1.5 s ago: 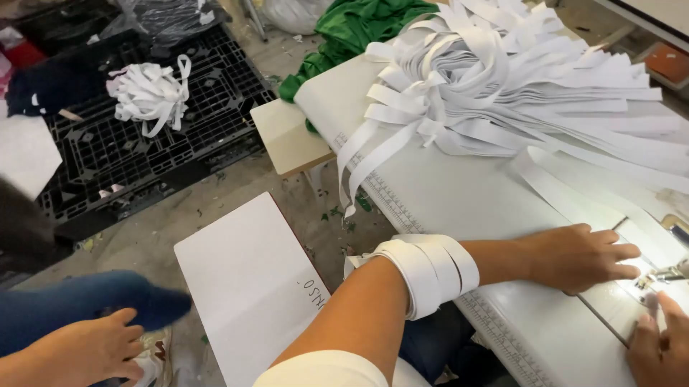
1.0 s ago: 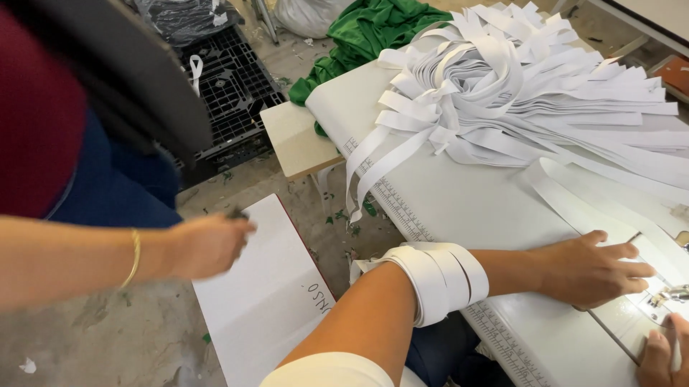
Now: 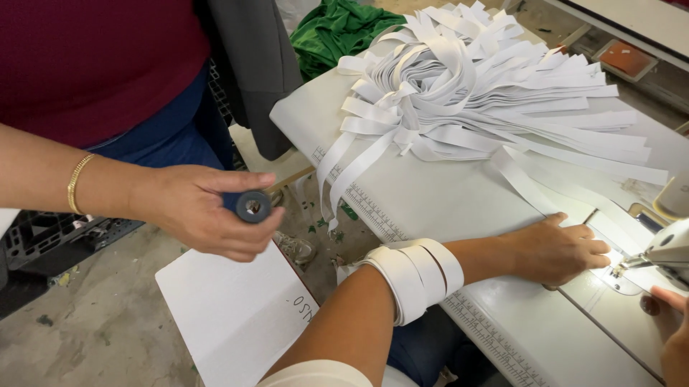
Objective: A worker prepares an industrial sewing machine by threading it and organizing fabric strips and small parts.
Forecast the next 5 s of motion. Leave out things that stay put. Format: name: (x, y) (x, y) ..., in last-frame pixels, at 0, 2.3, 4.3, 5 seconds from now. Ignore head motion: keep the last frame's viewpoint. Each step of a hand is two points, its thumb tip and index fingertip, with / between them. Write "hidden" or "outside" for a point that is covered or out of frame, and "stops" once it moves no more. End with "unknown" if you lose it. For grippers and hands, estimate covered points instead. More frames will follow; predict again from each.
bunch of white elastic loops: (412, 279) hidden outside hidden
white elastic band: (535, 188) (343, 302) hidden hidden
left hand: (575, 255)/(583, 267) (449, 154)/(488, 174) outside outside

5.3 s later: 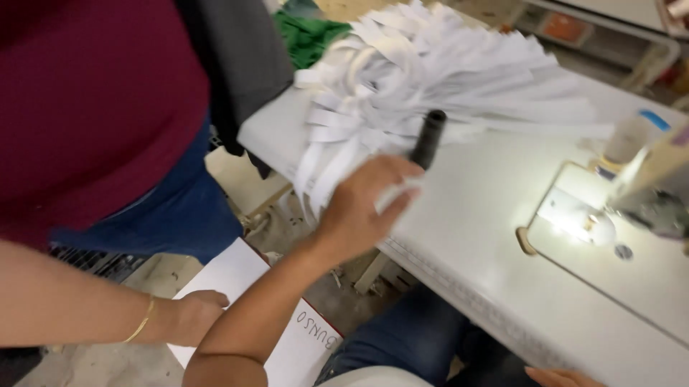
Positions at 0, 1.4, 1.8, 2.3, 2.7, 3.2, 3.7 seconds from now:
black thread spool: (427, 140) (513, 194) (536, 212) (540, 216) (540, 214) (541, 216) (555, 214)
dark grey garment: (239, 59) (239, 59) (390, 57) (384, 107) (394, 103) (404, 98) (409, 112)
left hand: (415, 191)/(422, 174) (498, 159)/(492, 130) (394, 26)/(396, 28) (442, 207)/(449, 205) (421, 171)/(432, 168) (425, 147)/(428, 140) (417, 133)/(418, 145)
right hand: outside/(535, 368) (484, 200)/(499, 187) (507, 216)/(522, 204) (511, 227)/(539, 204) (511, 224)/(537, 211) (526, 238)/(561, 217) outside

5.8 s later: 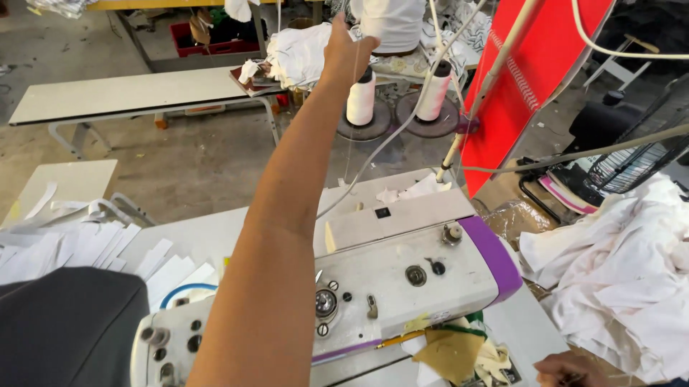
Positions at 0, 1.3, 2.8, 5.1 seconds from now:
white thread spool: (434, 92) (434, 92) (449, 384) (399, 360)
black thread snips: hidden hidden outside (329, 385)
left hand: (369, 40)/(347, 19) (288, 168)/(290, 140) (431, 291)/(445, 293) unknown
right hand: outside/(533, 361) (519, 73)/(521, 73) (451, 376)/(464, 357) outside

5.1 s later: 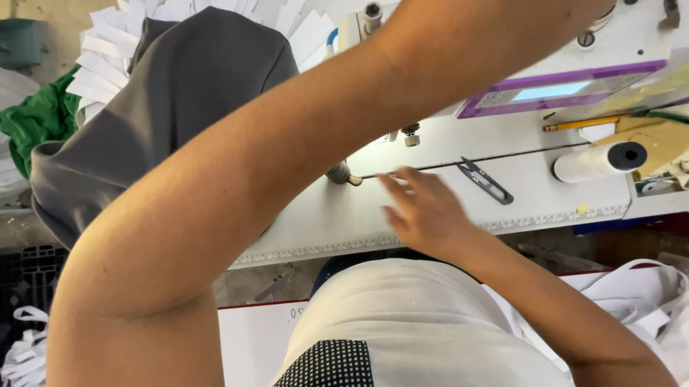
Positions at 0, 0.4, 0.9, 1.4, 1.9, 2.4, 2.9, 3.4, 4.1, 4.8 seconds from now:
black thread spool: (338, 172) (395, 184) outside outside outside outside outside outside (579, 193) (564, 179)
right hand: (389, 202)/(383, 175) (421, 192)/(425, 154) outside outside outside outside outside outside (574, 214)/(580, 194) (579, 244)/(579, 219)

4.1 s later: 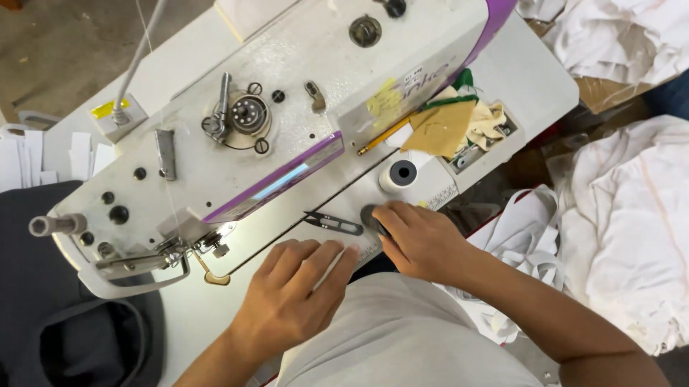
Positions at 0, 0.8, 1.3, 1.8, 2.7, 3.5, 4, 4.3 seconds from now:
black thread spool: (374, 218) (358, 211) hidden hidden hidden hidden hidden hidden
left hand: (341, 267)/(354, 250) outside/(263, 381) outside outside outside outside outside outside
right hand: (383, 234)/(377, 217) (393, 263)/(383, 241) (278, 353)/(272, 350) outside outside outside outside outside

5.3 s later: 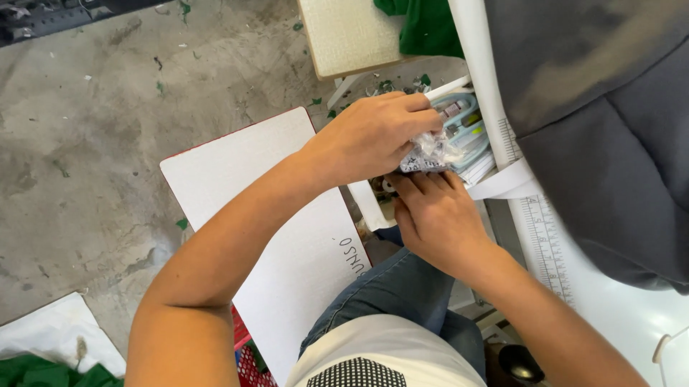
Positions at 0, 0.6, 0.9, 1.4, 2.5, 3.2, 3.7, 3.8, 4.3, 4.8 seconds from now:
white plastic drawer: (415, 154) (415, 154) (415, 154) (415, 154) (415, 154) (415, 154) (415, 154) (415, 154) (435, 141) (460, 134)
crumpled clear plastic bag: (430, 152) (433, 151) (432, 147) (437, 143) (435, 143) (442, 153) (437, 199) (426, 186) (483, 169) (507, 154)
left hand: (406, 142)/(425, 135) (410, 137)/(429, 130) (406, 130)/(433, 121) (407, 126)/(442, 115) (412, 132)/(435, 122) (428, 155)/(433, 154) (389, 194)/(435, 160) (349, 175)/(356, 141) (422, 151)/(406, 142) (451, 136)/(444, 93)
right hand: (395, 201)/(393, 188) (448, 201)/(428, 194) (472, 198)/(439, 186) (415, 216)/(385, 203) (409, 223)/(387, 205) (415, 220)/(404, 204) (430, 240)/(433, 227) (421, 224)/(424, 211) (449, 222)/(456, 209) (461, 212)/(469, 199)

